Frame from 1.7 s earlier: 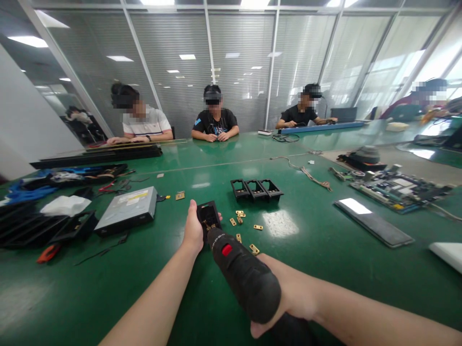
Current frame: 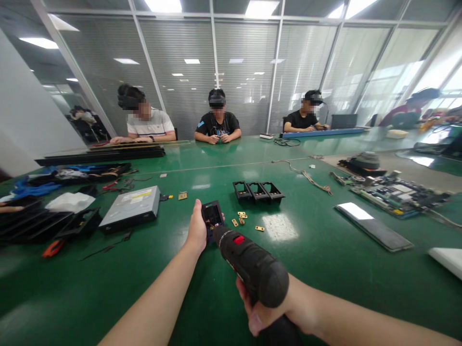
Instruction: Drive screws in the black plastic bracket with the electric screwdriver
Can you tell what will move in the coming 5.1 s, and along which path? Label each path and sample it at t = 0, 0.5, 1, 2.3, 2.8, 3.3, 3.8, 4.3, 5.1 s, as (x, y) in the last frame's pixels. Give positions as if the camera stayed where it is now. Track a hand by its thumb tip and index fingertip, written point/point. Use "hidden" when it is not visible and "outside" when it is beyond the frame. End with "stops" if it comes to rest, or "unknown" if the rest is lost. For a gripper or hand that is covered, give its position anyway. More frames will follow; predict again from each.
right hand: (246, 340)/(243, 301) (247, 340)/(244, 300) (247, 343)/(249, 308) (243, 343)/(249, 311) outside/(251, 310) outside/(249, 310) outside/(248, 307) outside/(248, 307) outside/(248, 306)

